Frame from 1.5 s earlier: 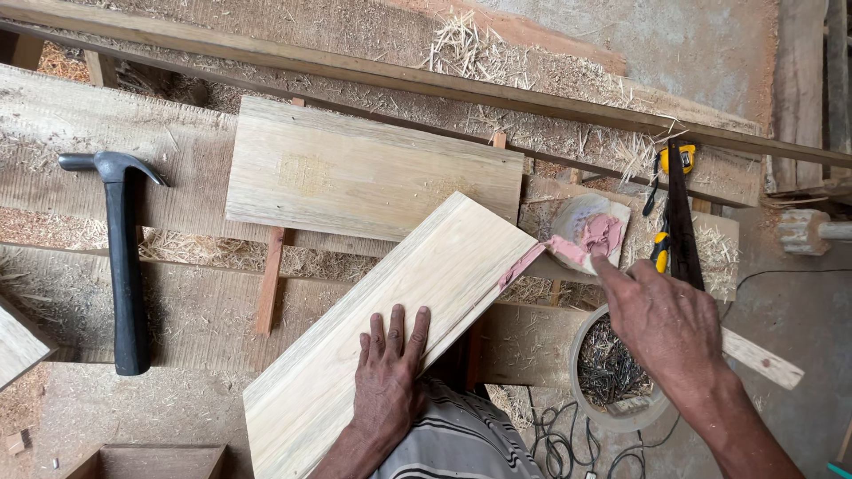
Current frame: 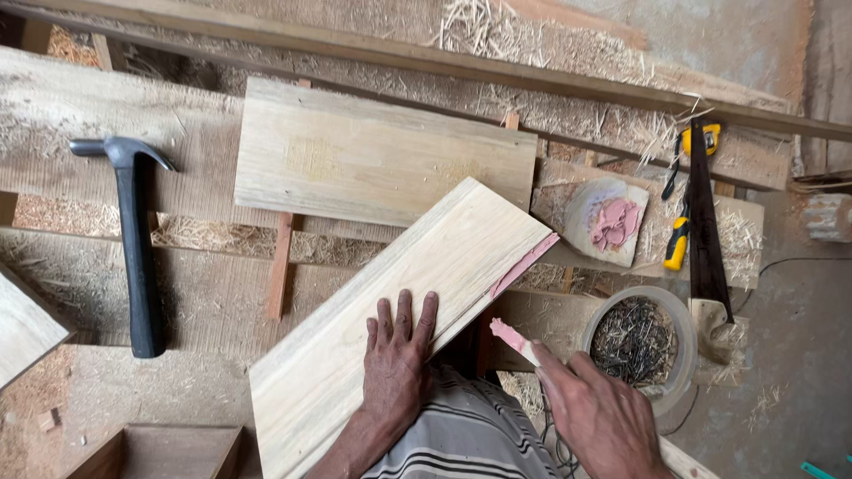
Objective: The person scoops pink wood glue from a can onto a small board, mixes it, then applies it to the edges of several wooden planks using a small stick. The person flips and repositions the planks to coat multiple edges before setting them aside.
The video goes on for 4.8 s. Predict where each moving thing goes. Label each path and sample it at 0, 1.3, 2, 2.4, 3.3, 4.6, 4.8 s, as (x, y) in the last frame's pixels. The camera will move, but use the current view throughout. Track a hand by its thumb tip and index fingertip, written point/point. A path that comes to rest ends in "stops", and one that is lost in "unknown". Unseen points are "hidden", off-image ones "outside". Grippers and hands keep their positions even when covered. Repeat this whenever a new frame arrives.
flat wooden glue stick: (599, 406) (611, 343) (700, 260) (610, 281) (599, 284) (547, 401) (594, 370)
left hand: (423, 361)/(431, 295) (402, 389)/(402, 308) stops
right hand: (559, 380)/(551, 336) (567, 332)/(530, 297) (648, 248)/(616, 220) (603, 266)/(587, 258) (593, 299)/(573, 260) (535, 393)/(510, 350) (548, 346)/(538, 309)

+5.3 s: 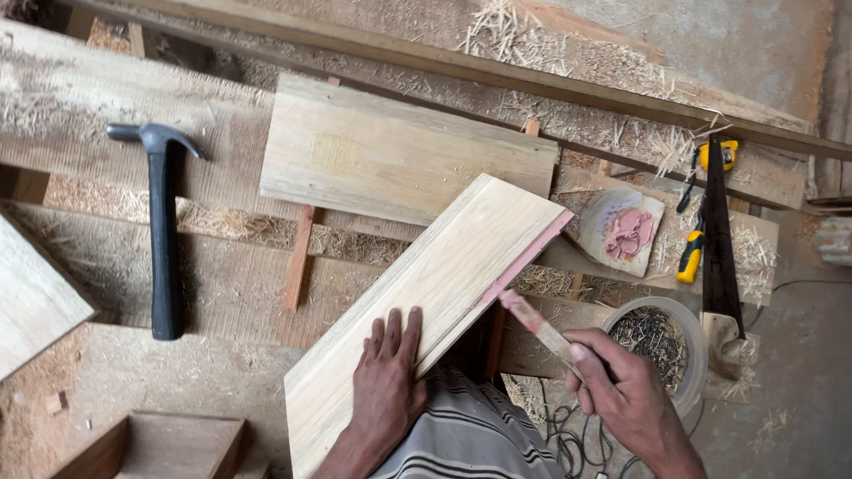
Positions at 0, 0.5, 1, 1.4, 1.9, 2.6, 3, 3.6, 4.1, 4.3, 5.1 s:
pale wooden plank with grooved edge: (418, 325) (436, 265) (455, 261) (464, 261) (470, 278) (470, 281) (469, 285) (472, 283) (472, 287) stops
flat wooden glue stick: (570, 357) (637, 345) (664, 303) (652, 294) (613, 307) (565, 341) (628, 331) (592, 346) (601, 400) (627, 362) (552, 388)
left hand: (414, 386)/(412, 313) (384, 386)/(395, 316) (415, 367)/(422, 315) (427, 367)/(429, 317) (435, 369)/(445, 318) (431, 405)/(418, 362) (432, 404)/(421, 361) (432, 401)/(423, 359) (435, 405)/(425, 361) (434, 401)/(425, 360) (435, 409)/(425, 362)
right hand: (576, 354)/(560, 342) (641, 339)/(644, 317) (661, 293)/(659, 273) (653, 285)/(650, 263) (614, 304)/(604, 285) (558, 342)/(555, 316) (602, 327)/(590, 301) (579, 345)/(570, 318) (567, 387)/(554, 349) (598, 346)/(578, 317) (541, 399)/(537, 362)

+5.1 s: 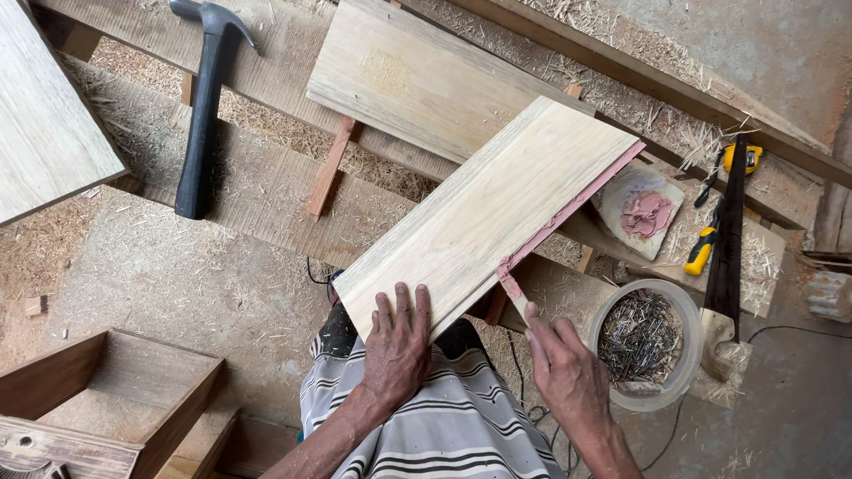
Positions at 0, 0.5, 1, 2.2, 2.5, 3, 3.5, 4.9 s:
flat wooden glue stick: (543, 333) (593, 323) (583, 352) (607, 293) (560, 325) (546, 381) (523, 326) (667, 263)
right hand: (530, 342)/(532, 305) (563, 314)/(553, 288) (553, 328)/(553, 295) (592, 280)/(590, 255) (552, 327)/(547, 296) (523, 370)/(522, 331) (519, 309)/(510, 321) (629, 243)/(621, 225)

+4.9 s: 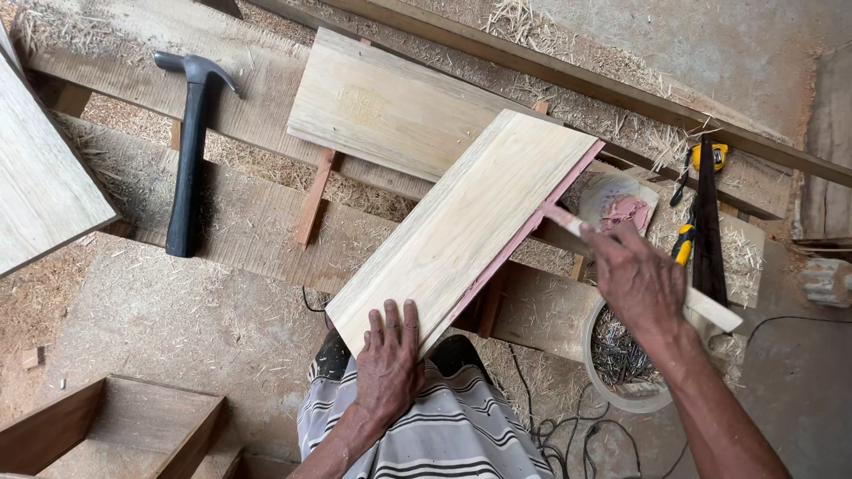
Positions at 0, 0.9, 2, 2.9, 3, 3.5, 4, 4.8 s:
pale wooden plank with grooved edge: (461, 237) (464, 238) (414, 226) (482, 204) (501, 204) (516, 208) (513, 215) (512, 217)
flat wooden glue stick: (639, 265) (528, 386) (634, 287) (633, 263) (619, 268) (546, 321) (611, 321) (612, 367)
left hand: (415, 367)/(405, 305) (415, 363)/(406, 306) (343, 329)/(347, 295) (426, 322)/(423, 284) (431, 327)/(435, 281) (433, 329)/(438, 280) (437, 325)/(442, 283) (441, 325)/(444, 284)
right hand: (601, 248)/(592, 231) (505, 374)/(486, 346) (634, 284)/(637, 270) (628, 259)/(616, 244) (624, 273)/(610, 255) (534, 320)/(529, 294) (578, 316)/(566, 290) (570, 354)/(553, 324)

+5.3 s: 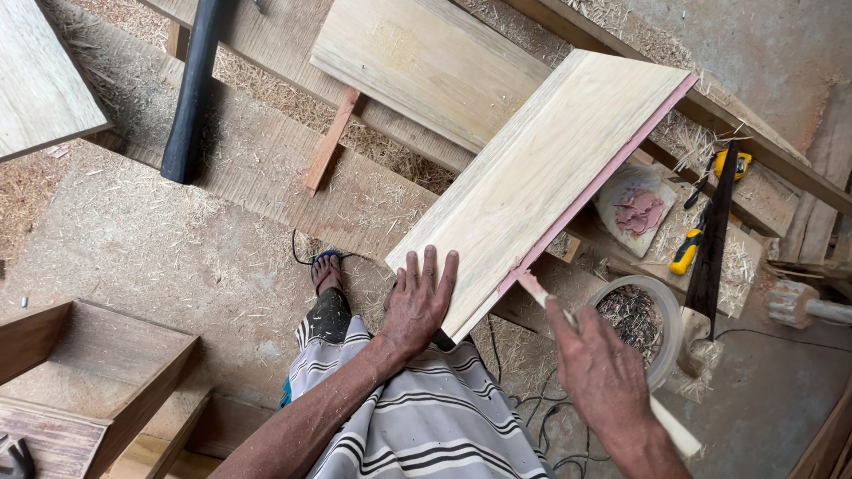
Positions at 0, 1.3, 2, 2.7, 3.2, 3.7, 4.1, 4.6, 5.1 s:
pale wooden plank with grooved edge: (535, 194) (536, 186) (536, 177) (537, 178) (538, 176) (537, 170) (539, 164) (539, 166) (541, 180)
flat wooden glue stick: (606, 362) (524, 352) (521, 338) (511, 333) (499, 328) (494, 315) (517, 319) (525, 347) (576, 343)
left hand: (439, 294)/(450, 253) (425, 298)/(445, 248) (415, 295)/(440, 241) (423, 302)/(440, 245) (416, 302)/(437, 242) (419, 306)/(435, 239) (429, 298)/(434, 235) (431, 296)/(439, 236) (436, 285)/(441, 246)
right hand: (574, 338)/(557, 298) (518, 361)/(506, 326) (512, 340)/(500, 311) (513, 348)/(509, 312) (494, 332)/(487, 305) (490, 305)/(480, 316) (522, 324)/(519, 305) (505, 343)/(500, 316) (538, 316)/(543, 310)

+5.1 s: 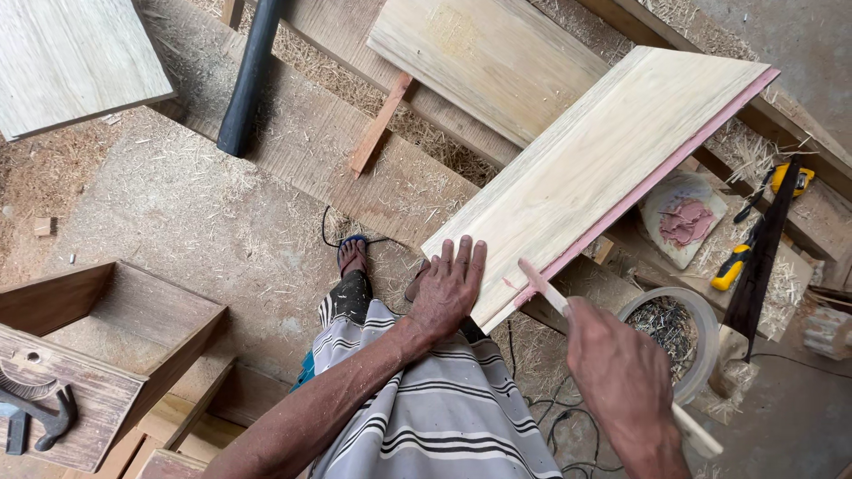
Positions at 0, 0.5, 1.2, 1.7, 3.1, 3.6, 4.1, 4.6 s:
flat wooden glue stick: (615, 354) (603, 384) (620, 396) (602, 351) (599, 362) (566, 378) (572, 397) (568, 436)
left hand: (469, 281)/(479, 242) (469, 278)/(478, 240) (468, 284)/(477, 242) (450, 285)/(473, 242) (475, 285)/(490, 248) stops
right hand: (577, 322)/(581, 317) (577, 377)/(572, 336) (587, 376)/(574, 323) (601, 355)/(592, 333) (598, 367)/(588, 340) (559, 392)/(557, 356) (556, 391)/(556, 354) (541, 430)/(536, 387)

